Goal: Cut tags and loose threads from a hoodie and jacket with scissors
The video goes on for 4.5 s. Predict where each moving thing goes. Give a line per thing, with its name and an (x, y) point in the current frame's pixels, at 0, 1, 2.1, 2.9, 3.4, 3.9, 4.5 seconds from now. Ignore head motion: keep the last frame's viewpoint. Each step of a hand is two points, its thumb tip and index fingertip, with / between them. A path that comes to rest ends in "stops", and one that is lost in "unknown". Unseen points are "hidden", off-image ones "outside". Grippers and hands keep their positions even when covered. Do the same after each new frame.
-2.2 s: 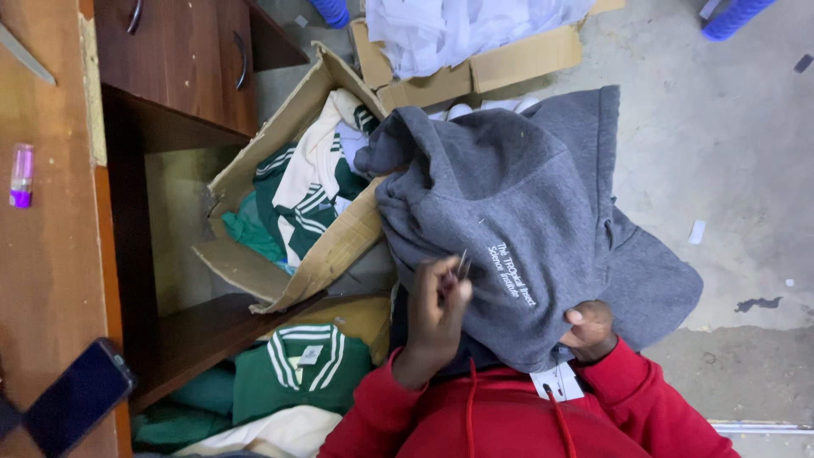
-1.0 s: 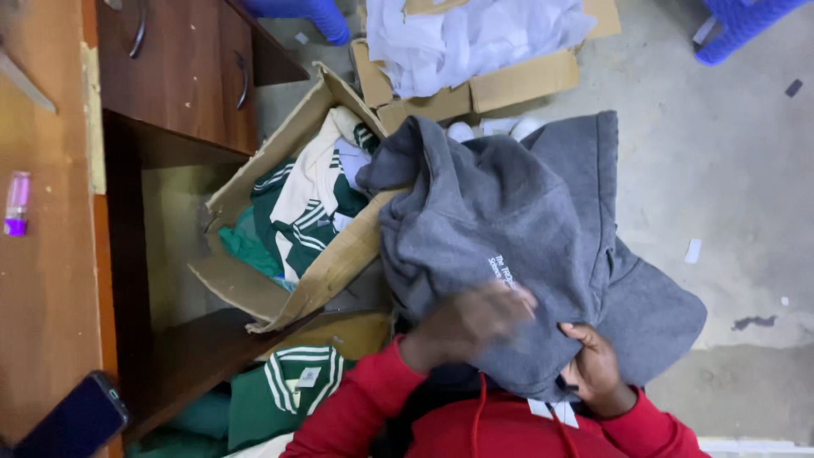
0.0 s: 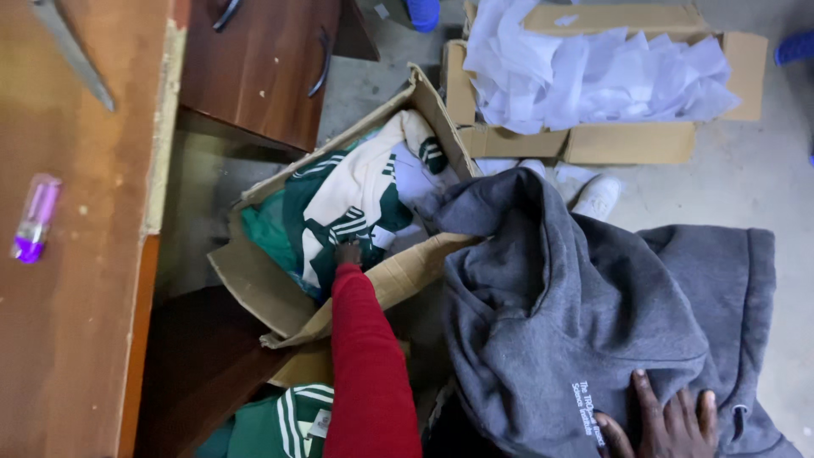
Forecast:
green and cream varsity jacket: (356, 197) (359, 213) (628, 448) (627, 435) outside outside (574, 388)
left hand: (361, 253)/(366, 245) (312, 247)/(307, 249) outside/(791, 401) outside/(619, 443) outside outside outside
right hand: (596, 420)/(646, 379) (605, 432)/(643, 382) outside/(603, 446) outside outside outside/(586, 456) outside/(592, 432)

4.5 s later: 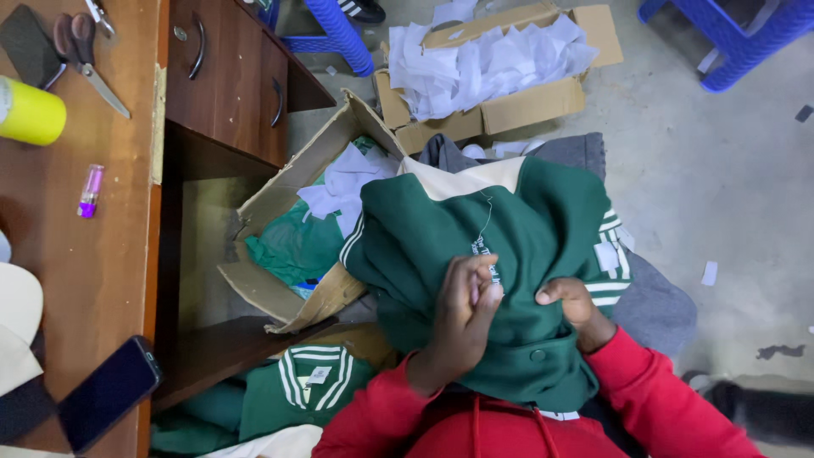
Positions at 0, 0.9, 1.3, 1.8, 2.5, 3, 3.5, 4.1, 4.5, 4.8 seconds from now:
small pink thread snips: (481, 282) (475, 299) (479, 300) (489, 300) (480, 293) (482, 288) (487, 281) (483, 280) (469, 283) (467, 282)
left hand: (490, 289)/(491, 265) (487, 325)/(471, 282) (476, 322)/(474, 294) (479, 318)/(487, 296) (471, 312)/(474, 289) (476, 307)/(476, 281) (478, 301)/(483, 277) (471, 298)/(479, 276) (464, 299)/(465, 274) (464, 299)/(464, 273)
right hand: (543, 306)/(515, 300) (527, 296)/(511, 289) (523, 309)/(514, 291) (527, 311)/(518, 295) (524, 306)/(514, 298) (524, 311)/(515, 298) (520, 302)/(512, 295) (514, 298)/(508, 287) (525, 315)/(519, 305) (525, 317)/(517, 305)

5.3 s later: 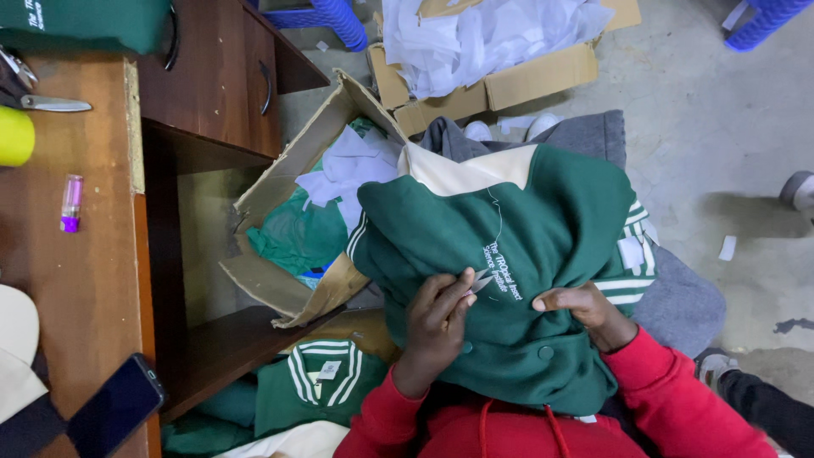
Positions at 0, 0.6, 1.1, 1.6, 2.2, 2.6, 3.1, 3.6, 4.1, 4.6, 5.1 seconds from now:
small pink thread snips: (477, 285) (483, 275) (489, 275) (487, 277) (489, 271) (485, 272) (481, 277) (480, 274) (478, 278) (476, 275) (462, 271)
left hand: (475, 302)/(477, 277) (482, 297)/(480, 268) (486, 293)/(484, 265) (483, 296)/(481, 268) (486, 292)/(487, 263) (482, 289)/(485, 264) (476, 300)/(473, 275) (475, 295)/(471, 271) (480, 297)/(474, 272) (476, 296)/(475, 271) (459, 288)/(474, 262)
right hand: (548, 313)/(540, 300) (538, 312)/(530, 298) (538, 313)/(532, 302) (534, 313)/(527, 297) (544, 312)/(538, 293) (544, 311)/(537, 291) (557, 325)/(545, 326) (553, 325)/(539, 334) (555, 334)/(537, 315) (555, 337)/(534, 312) (557, 323)/(541, 301)

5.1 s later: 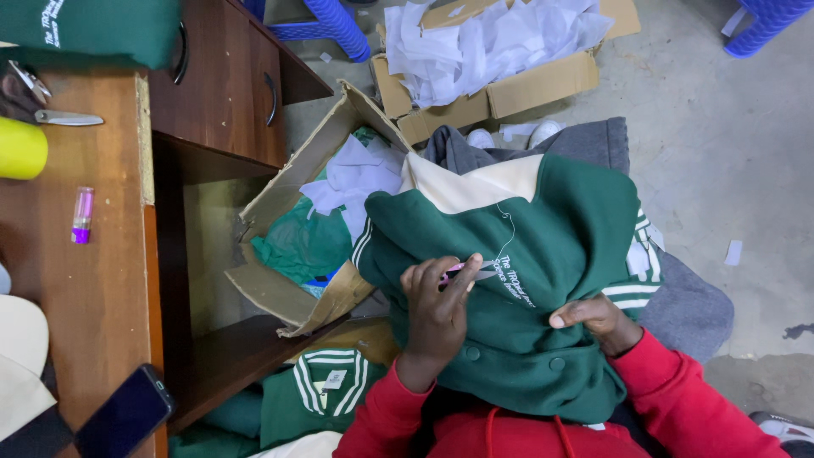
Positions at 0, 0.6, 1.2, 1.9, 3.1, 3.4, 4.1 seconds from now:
right hand: (564, 322)/(546, 301) (560, 330)/(543, 306) (560, 338)/(543, 313) (560, 333)/(543, 311) (554, 335)/(539, 310) (552, 328)/(537, 301) (555, 346)/(539, 319)

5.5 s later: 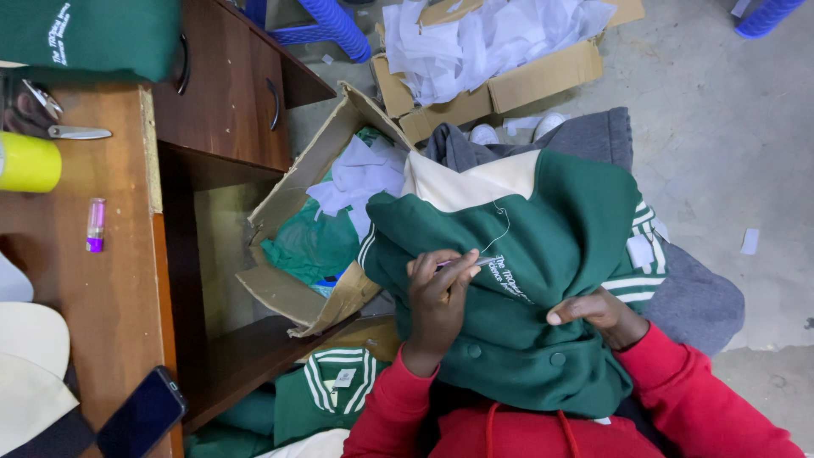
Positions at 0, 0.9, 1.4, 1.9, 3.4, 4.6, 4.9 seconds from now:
small pink thread snips: (464, 263) hidden hidden (497, 274) (490, 268) stops
left hand: (476, 275)/(478, 255) (458, 319)/(480, 353) (427, 241)/(404, 218) (506, 286)/(492, 254) (494, 286)/(487, 258) (497, 282)/(495, 257) (496, 283)/(494, 257)
right hand: (557, 335)/(541, 306) (555, 311)/(544, 306) (560, 322)/(545, 309) (555, 310)/(547, 307) (556, 310)/(543, 289) (558, 319)/(543, 300) (559, 313)/(547, 295)

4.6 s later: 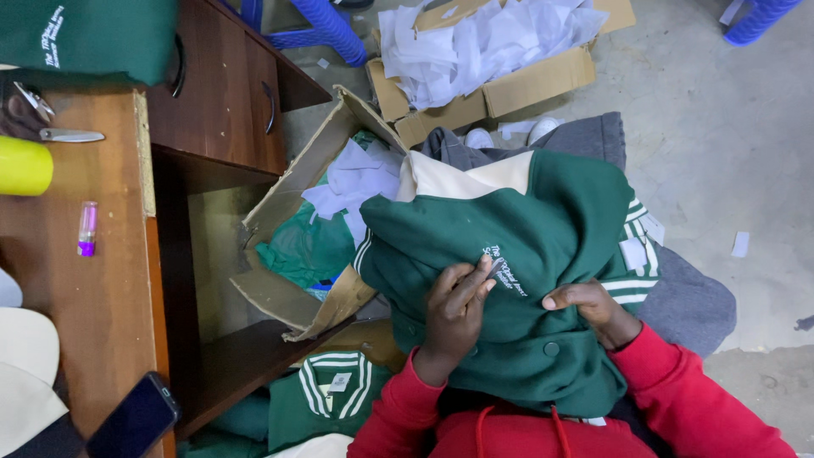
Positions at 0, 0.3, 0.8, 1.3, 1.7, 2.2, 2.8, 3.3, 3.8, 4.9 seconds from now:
green and cream varsity jacket: (507, 275) (508, 275) (508, 275) (507, 274) (504, 273) (507, 269) (512, 264) (518, 248) (506, 266) (482, 297)
small pink thread snips: (491, 270) (489, 270) (489, 272) (497, 289) (503, 302) (511, 319) (513, 321) (431, 230) (112, 316) hidden
left hand: (495, 288)/(492, 263) (493, 288)/(491, 263) (493, 290)/(491, 264) (526, 360)/(547, 351) (465, 308)/(487, 282) (488, 324)/(522, 300) (488, 294)/(515, 270) (432, 242)/(438, 224) (115, 315)/(123, 327) (473, 300)/(479, 290)
right hand: (554, 324)/(539, 305) (556, 318)/(543, 300) (556, 323)/(542, 302) (541, 305)/(536, 280) (556, 302)/(537, 284) (562, 281)/(551, 271) (563, 272)/(553, 273) (585, 269)/(566, 255) (553, 281)/(550, 248) (511, 280)/(504, 279)

